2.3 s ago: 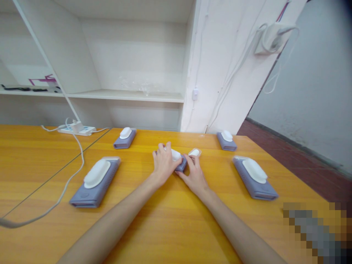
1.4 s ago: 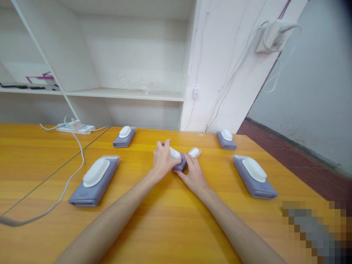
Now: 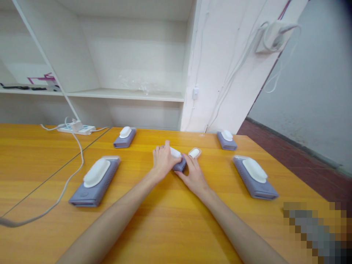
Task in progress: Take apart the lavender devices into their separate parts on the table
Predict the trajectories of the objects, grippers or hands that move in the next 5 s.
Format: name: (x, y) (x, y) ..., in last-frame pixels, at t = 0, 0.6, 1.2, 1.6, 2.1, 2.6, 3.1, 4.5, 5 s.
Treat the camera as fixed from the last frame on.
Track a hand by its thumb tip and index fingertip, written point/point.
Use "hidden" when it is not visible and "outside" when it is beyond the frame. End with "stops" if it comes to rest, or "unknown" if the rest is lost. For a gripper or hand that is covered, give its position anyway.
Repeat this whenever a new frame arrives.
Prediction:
lavender device body: (175, 161) (176, 161) (176, 161) (176, 161) (176, 161) (176, 160) (167, 155) (173, 159) (171, 158)
white oval cover: (174, 153) (174, 152) (174, 153) (174, 153) (174, 152) (174, 149) (185, 160) (198, 160) (197, 160)
left hand: (181, 157)/(169, 143) (180, 157)/(168, 143) (181, 157)/(170, 148) (181, 157)/(170, 145) (181, 157)/(169, 145) (182, 155)/(168, 142) (191, 168)/(187, 150) (182, 170)/(178, 155) (181, 167)/(176, 153)
right hand: (178, 171)/(182, 154) (178, 170)/(182, 154) (178, 170)/(182, 154) (178, 170)/(182, 154) (179, 170)/(182, 154) (178, 171)/(183, 153) (185, 166)/(185, 154) (200, 164)/(203, 157) (198, 163)/(198, 155)

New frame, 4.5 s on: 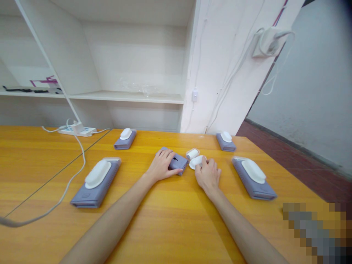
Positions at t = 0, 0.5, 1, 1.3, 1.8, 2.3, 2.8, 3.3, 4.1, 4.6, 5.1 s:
right hand: (200, 165)/(203, 158) (198, 164)/(198, 156) (192, 168)/(188, 160) (191, 168)/(186, 160) stops

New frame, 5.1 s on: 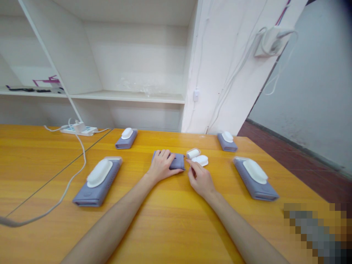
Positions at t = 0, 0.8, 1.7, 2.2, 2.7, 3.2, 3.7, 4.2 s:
left hand: (182, 171)/(175, 158) (182, 170)/(175, 158) (182, 170)/(175, 158) (181, 170)/(175, 158) (182, 169)/(175, 158) (182, 169)/(175, 158) (183, 170)/(174, 155) (183, 169)/(172, 149)

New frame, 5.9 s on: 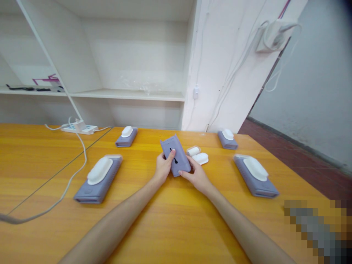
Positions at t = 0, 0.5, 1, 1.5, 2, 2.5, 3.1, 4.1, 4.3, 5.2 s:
lavender device body: (176, 155) (176, 155) (175, 155) (173, 154) (172, 154) (171, 154) (172, 154) (152, 149) (151, 149) (168, 148)
lavender end cap: hidden hidden hidden (186, 169) (185, 168) (185, 168) (186, 169) (194, 158) (199, 156) (196, 157)
thin wire spring: hidden hidden hidden hidden hidden hidden hidden (177, 152) (196, 141) (186, 145)
slotted lavender plate: hidden hidden hidden hidden hidden hidden hidden hidden (196, 128) (176, 137)
left hand: (174, 150)/(175, 151) (174, 150)/(175, 152) (172, 149)/(173, 152) (178, 155)/(162, 142) (181, 158)/(166, 147) (177, 154)/(162, 145) (179, 156)/(165, 145) (149, 144)/(141, 144) (148, 143)/(140, 145) (175, 153)/(160, 138)
right hand: (180, 172)/(181, 156) (181, 169)/(181, 157) (178, 168)/(177, 163) (180, 170)/(182, 165) (183, 171)/(184, 162) (183, 170)/(184, 166) (184, 171)/(187, 167) (193, 162)/(197, 157) (196, 159)/(202, 156) (193, 161)/(198, 157)

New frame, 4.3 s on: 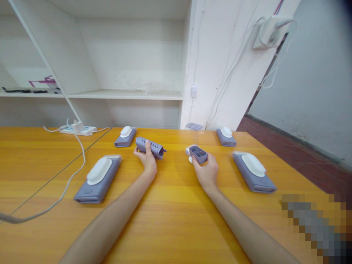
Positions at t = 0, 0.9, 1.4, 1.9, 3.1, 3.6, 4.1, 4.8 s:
lavender device body: (150, 148) (166, 147) (168, 151) (169, 152) (165, 152) stops
lavender end cap: (198, 154) (194, 155) (193, 155) (190, 158) (186, 165) (184, 162) (185, 168) (183, 168)
thin wire spring: (195, 139) (184, 143) (182, 142) (176, 145) (183, 164) (181, 161) (183, 157) (192, 155)
slotted lavender plate: (194, 126) (174, 136) (175, 133) (168, 137) (182, 173) (179, 168) (185, 149) (203, 150)
left hand: (147, 142)/(139, 144) (173, 152)/(159, 137) (174, 156)/(168, 146) (176, 156)/(173, 146) (182, 165)/(184, 163) (180, 164)/(183, 165) (182, 163)/(182, 160) (183, 162)/(182, 158)
right hand: (195, 157)/(201, 154) (192, 159)/(196, 155) (191, 159)/(196, 155) (188, 161)/(192, 156) (182, 169)/(182, 161) (182, 169)/(181, 163) (180, 169)/(181, 163) (192, 161)/(207, 146)

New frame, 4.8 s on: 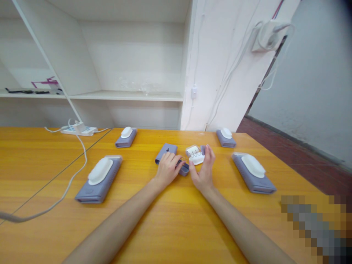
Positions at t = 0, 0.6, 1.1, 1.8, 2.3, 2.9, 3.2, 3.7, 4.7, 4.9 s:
lavender end cap: (184, 169) (183, 168) (183, 168) (183, 168) (183, 168) (185, 168) (185, 167) (181, 159) (182, 162) (182, 162)
slotted lavender plate: (203, 150) (201, 153) (200, 153) (159, 133) stops
left hand: (183, 162)/(182, 158) (178, 161)/(180, 155) (176, 158)/(177, 155) (180, 162)/(181, 160) (182, 164)/(183, 162) (189, 172)/(191, 168) (188, 172)/(187, 171) (185, 170)/(189, 166) (178, 160)/(179, 155) (176, 160)/(178, 153)
right hand: (192, 161)/(207, 147) (203, 156)/(201, 150) (203, 157)/(204, 148) (200, 157)/(201, 147) (195, 158)/(196, 148) (194, 163)/(193, 149) (193, 163)/(189, 152) (190, 164)/(185, 159) (189, 167)/(184, 167) (189, 167)/(184, 167)

